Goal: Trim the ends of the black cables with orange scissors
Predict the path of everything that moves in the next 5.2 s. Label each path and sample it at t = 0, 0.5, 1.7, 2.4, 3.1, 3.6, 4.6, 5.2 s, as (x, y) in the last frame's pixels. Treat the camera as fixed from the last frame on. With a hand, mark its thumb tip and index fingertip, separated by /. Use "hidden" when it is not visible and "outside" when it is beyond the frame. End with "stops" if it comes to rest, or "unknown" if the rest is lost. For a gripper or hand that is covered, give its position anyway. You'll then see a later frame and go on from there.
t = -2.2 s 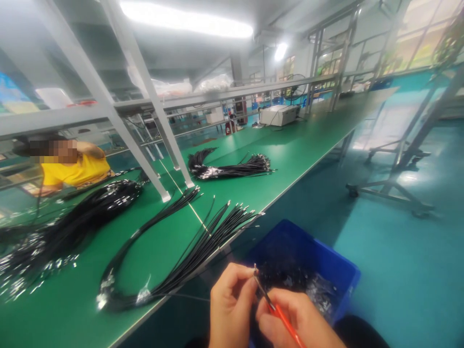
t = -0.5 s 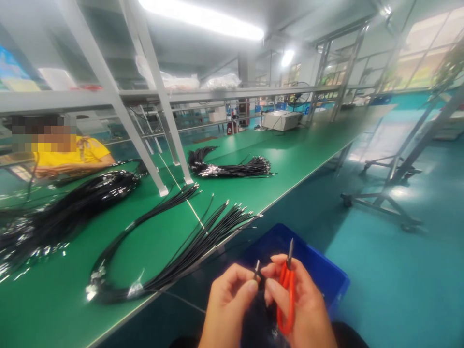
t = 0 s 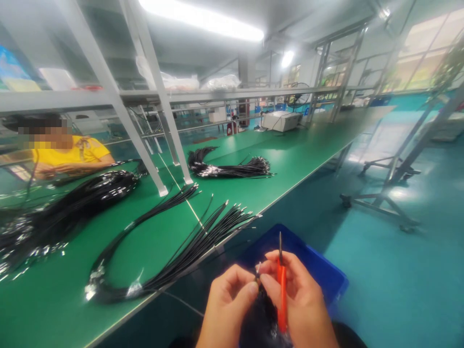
orange scissors: (282, 286) (274, 293) hidden (278, 289) (275, 291) (287, 312) hidden (312, 285)
black cable: (257, 276) (258, 277) (251, 281) (256, 282) (258, 280) (243, 276) (250, 282) (265, 284)
left hand: (260, 280)/(255, 291) (258, 281)/(256, 292) (254, 287)/(247, 292) (258, 288)/(251, 299) (256, 283)/(258, 297) (243, 280)/(242, 285) (253, 287)/(247, 293) (254, 283)/(265, 294)

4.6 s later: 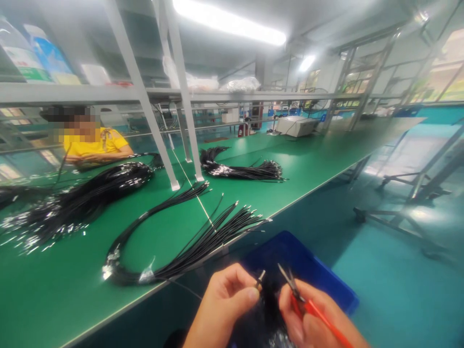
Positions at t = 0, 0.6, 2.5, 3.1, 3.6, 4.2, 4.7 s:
orange scissors: hidden (324, 296) (294, 309) (303, 309) (333, 293) (304, 276) (297, 269)
black cable: (259, 284) (274, 288) (261, 283) hidden hidden hidden hidden
left hand: (261, 289)/(254, 294) (262, 286)/(273, 299) (259, 285)/(255, 290) (260, 302)/(266, 304) (241, 264)/(238, 256) (253, 264)/(260, 265) (260, 273)/(257, 280)

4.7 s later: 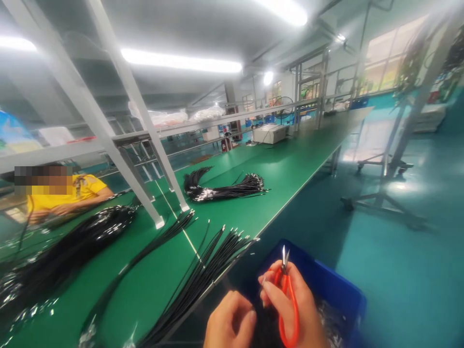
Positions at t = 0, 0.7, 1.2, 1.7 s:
orange scissors: (286, 295) (281, 306) (274, 311) (271, 298)
black cable: (258, 295) (253, 310) (245, 308) (237, 292)
left hand: (256, 306)/(255, 315) (251, 310)/(254, 322) (242, 296)/(246, 309) (234, 294)/(240, 283)
right hand: (262, 275)/(273, 269) (256, 293)/(262, 289) (250, 298)/(254, 290) (250, 285)/(255, 279)

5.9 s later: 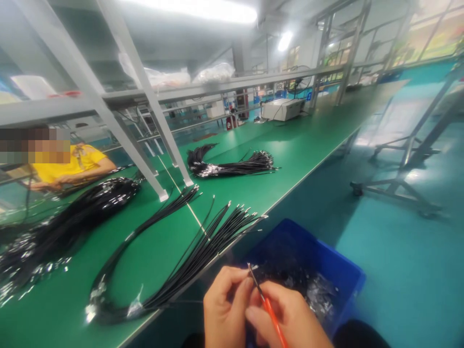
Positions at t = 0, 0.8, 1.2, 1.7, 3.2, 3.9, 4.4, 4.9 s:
orange scissors: (269, 309) (276, 309) (280, 309) (297, 291) (289, 296) (294, 295) (286, 316) (289, 316)
black cable: (250, 274) (253, 274) (255, 275) (264, 276) (260, 285) (262, 283) (257, 281) (253, 283)
left hand: (250, 277)/(255, 281) (252, 276)/(256, 278) (255, 276)/(259, 281) (260, 280)/(264, 284) (265, 288)/(260, 296) (263, 289)/(260, 297) (258, 285)/(258, 293) (254, 287)/(253, 295)

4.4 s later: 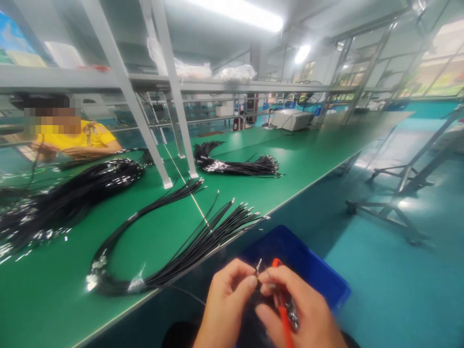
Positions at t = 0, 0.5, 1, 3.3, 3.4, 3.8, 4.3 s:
orange scissors: (283, 307) (287, 307) (287, 303) hidden (303, 311) (315, 278) (319, 275)
black cable: (257, 274) (253, 275) (257, 276) (261, 274) (263, 278) (199, 245) (223, 224)
left hand: (257, 277)/(256, 285) (254, 278)/(252, 286) (259, 277)/(256, 285) (259, 281)/(256, 289) (264, 286)/(264, 295) (193, 247)/(197, 250) (216, 231)/(217, 225)
right hand: (261, 296)/(259, 285) (277, 313)/(262, 314) (268, 312)/(262, 316) unknown

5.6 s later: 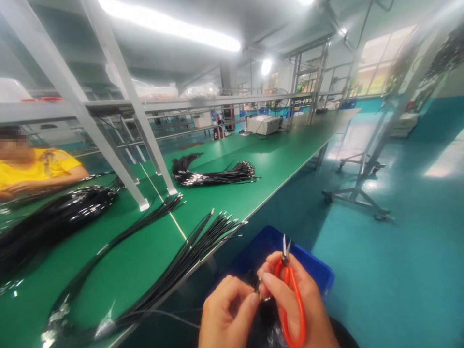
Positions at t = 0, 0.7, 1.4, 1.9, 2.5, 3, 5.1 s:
orange scissors: (289, 288) (279, 289) (279, 285) (276, 283) (272, 288) (259, 293) hidden
black cable: (257, 289) (251, 280) (242, 275) (247, 281) (242, 275) (242, 277) (239, 275)
left hand: (256, 290)/(255, 307) (253, 275)/(253, 289) (239, 273)/(240, 274) (242, 285)/(248, 281) (247, 280)/(244, 292) (248, 284)/(246, 293) (235, 278)/(241, 279)
right hand: (260, 269)/(269, 265) (253, 276)/(257, 271) (258, 272)/(258, 264) (255, 269)/(255, 265) (247, 267)/(255, 267) (249, 275)/(242, 272) unknown

